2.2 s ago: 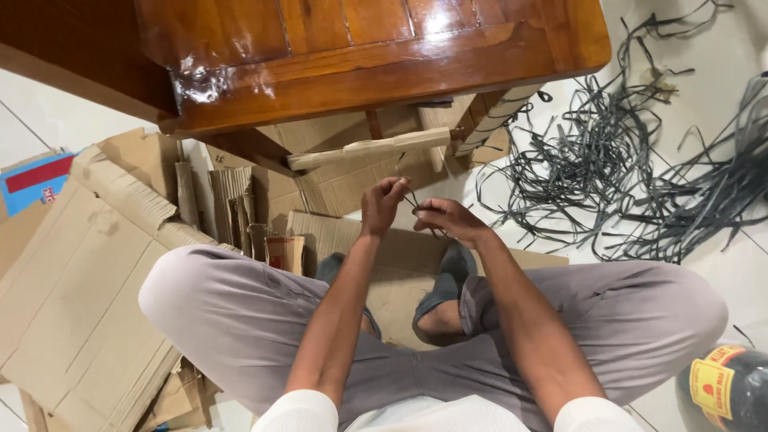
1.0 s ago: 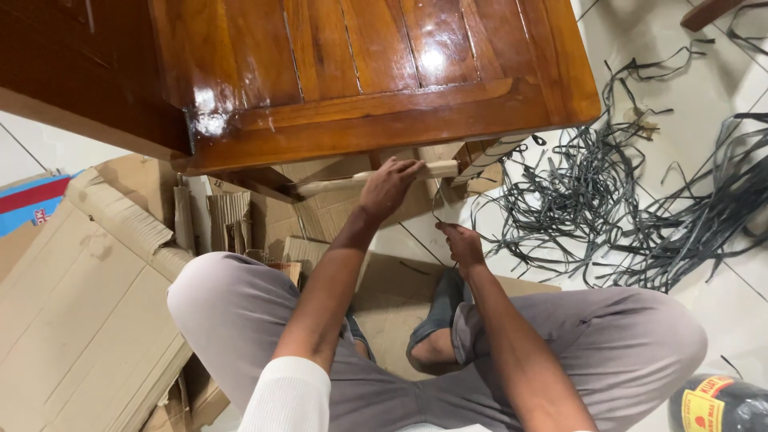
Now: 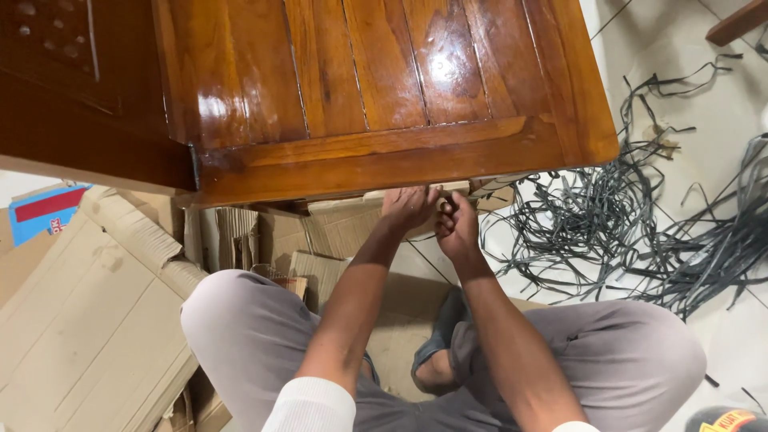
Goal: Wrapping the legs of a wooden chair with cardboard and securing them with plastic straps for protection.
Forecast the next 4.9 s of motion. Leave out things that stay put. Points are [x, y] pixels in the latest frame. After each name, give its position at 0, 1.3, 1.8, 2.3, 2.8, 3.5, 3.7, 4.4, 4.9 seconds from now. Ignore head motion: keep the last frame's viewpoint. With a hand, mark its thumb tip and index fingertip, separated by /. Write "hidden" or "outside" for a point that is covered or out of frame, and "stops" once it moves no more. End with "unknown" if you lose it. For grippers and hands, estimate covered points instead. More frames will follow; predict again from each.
right hand: [454, 194]/[449, 199] [449, 164]/[447, 170] [472, 193]/[445, 194] [440, 198]/[429, 190] [445, 213]/[449, 210] [436, 213]/[437, 201] [439, 206]/[438, 199] [444, 195]/[454, 196] [443, 197]/[445, 192]

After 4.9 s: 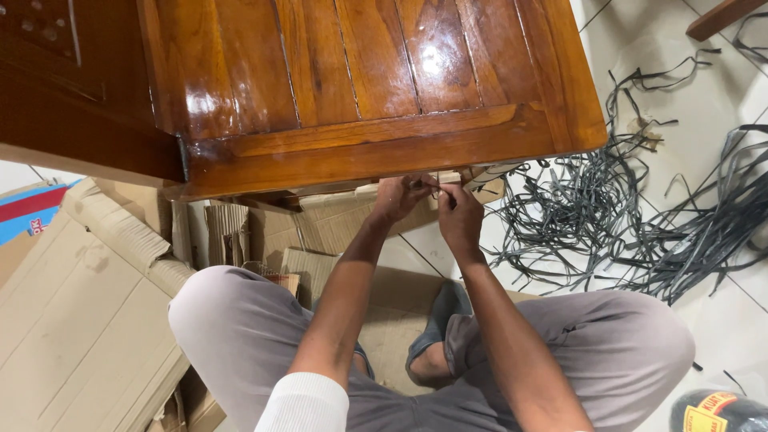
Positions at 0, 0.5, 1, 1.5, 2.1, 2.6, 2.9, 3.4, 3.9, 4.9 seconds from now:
left hand: [433, 190]/[433, 185] [433, 184]/[434, 172] [431, 181]/[429, 177] [421, 170]/[412, 162] [432, 176]/[429, 172] [431, 183]/[431, 172] [431, 180]/[431, 173] [434, 180]/[434, 176] [426, 176]/[427, 167] [429, 180]/[428, 171]

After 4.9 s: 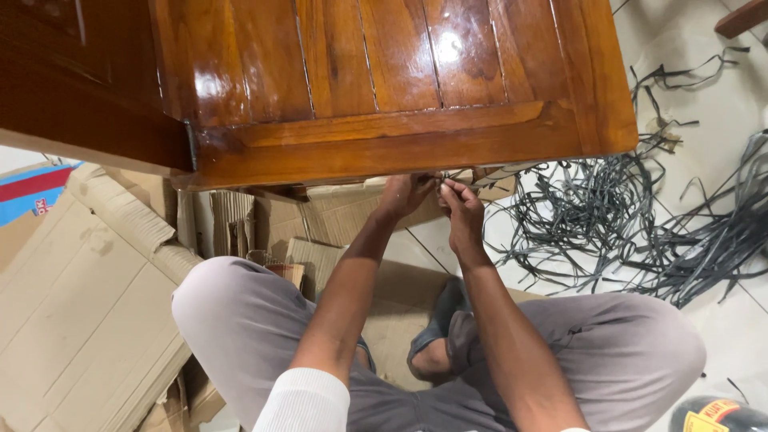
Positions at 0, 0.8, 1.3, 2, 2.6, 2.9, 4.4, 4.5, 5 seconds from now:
short black plastic strap: hidden hidden hidden hidden [534, 233] [459, 239] [420, 230] [415, 225] [401, 213]
left hand: [436, 182]/[436, 173] [433, 175]/[428, 169] [437, 186]/[429, 167] [451, 260]/[446, 230] [455, 273]/[460, 256] [459, 254]/[457, 231] [400, 185]/[399, 159] [401, 184]/[401, 165] [402, 171]/[397, 162]
right hand: [445, 186]/[444, 180] [445, 212]/[445, 216] [452, 228]/[448, 228] [530, 254]/[534, 245] [536, 233]/[534, 225] [468, 249]/[465, 239] [428, 210]/[426, 211] [422, 203]/[417, 202] [415, 191]/[407, 190]

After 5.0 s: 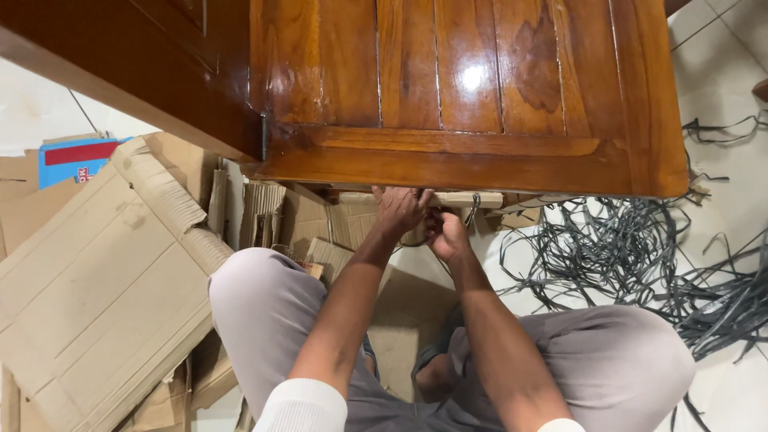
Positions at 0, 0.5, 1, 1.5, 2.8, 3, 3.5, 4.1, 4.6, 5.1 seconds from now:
short black plastic strap: [422, 230] [419, 232] [421, 230] [433, 198] [433, 202] [432, 203] [434, 202] [433, 204] [438, 193] [434, 192]
right hand: [437, 210]/[429, 208] [433, 210]/[429, 208] [434, 215]/[426, 211] [437, 205]/[436, 213] [440, 209]/[431, 201] [435, 207]/[426, 199] [436, 208]/[432, 190] [431, 221]/[427, 216] [433, 210]/[433, 205] [439, 200]/[439, 196]

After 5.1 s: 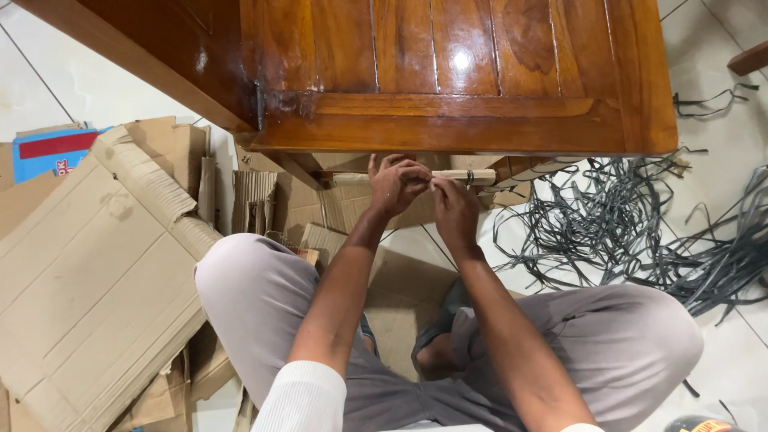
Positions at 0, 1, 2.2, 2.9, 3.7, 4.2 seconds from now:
left hand: [430, 187]/[429, 178] [425, 177]/[425, 174] [416, 164]/[411, 167] [425, 178]/[421, 177] stops
right hand: [435, 187]/[435, 183] [429, 189]/[422, 188] [430, 195]/[427, 199] [427, 184]/[427, 179] [429, 181]/[429, 180] [429, 177]/[432, 175]

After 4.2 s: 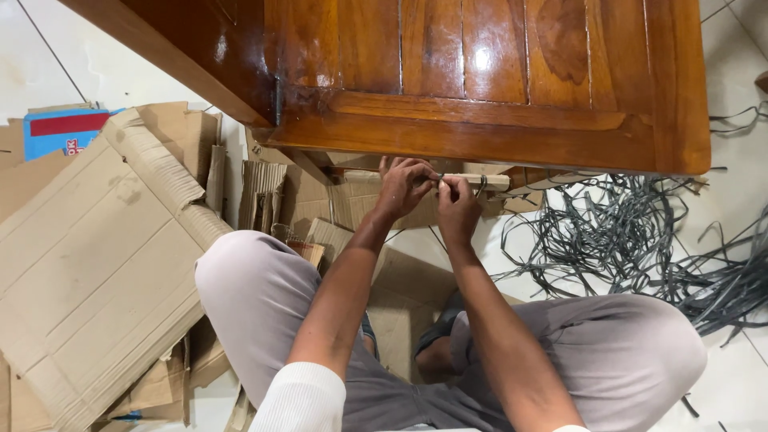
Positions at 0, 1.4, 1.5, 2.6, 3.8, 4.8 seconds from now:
left hand: [433, 184]/[434, 179] [433, 183]/[434, 177] [433, 183]/[434, 177] [430, 177]/[430, 174] [472, 241]/[473, 215] [463, 283]/[466, 279]
right hand: [443, 181]/[445, 178] [440, 188]/[438, 184] [439, 188]/[437, 184] [439, 201]/[441, 204] [483, 261]/[483, 260] [523, 263]/[534, 250]

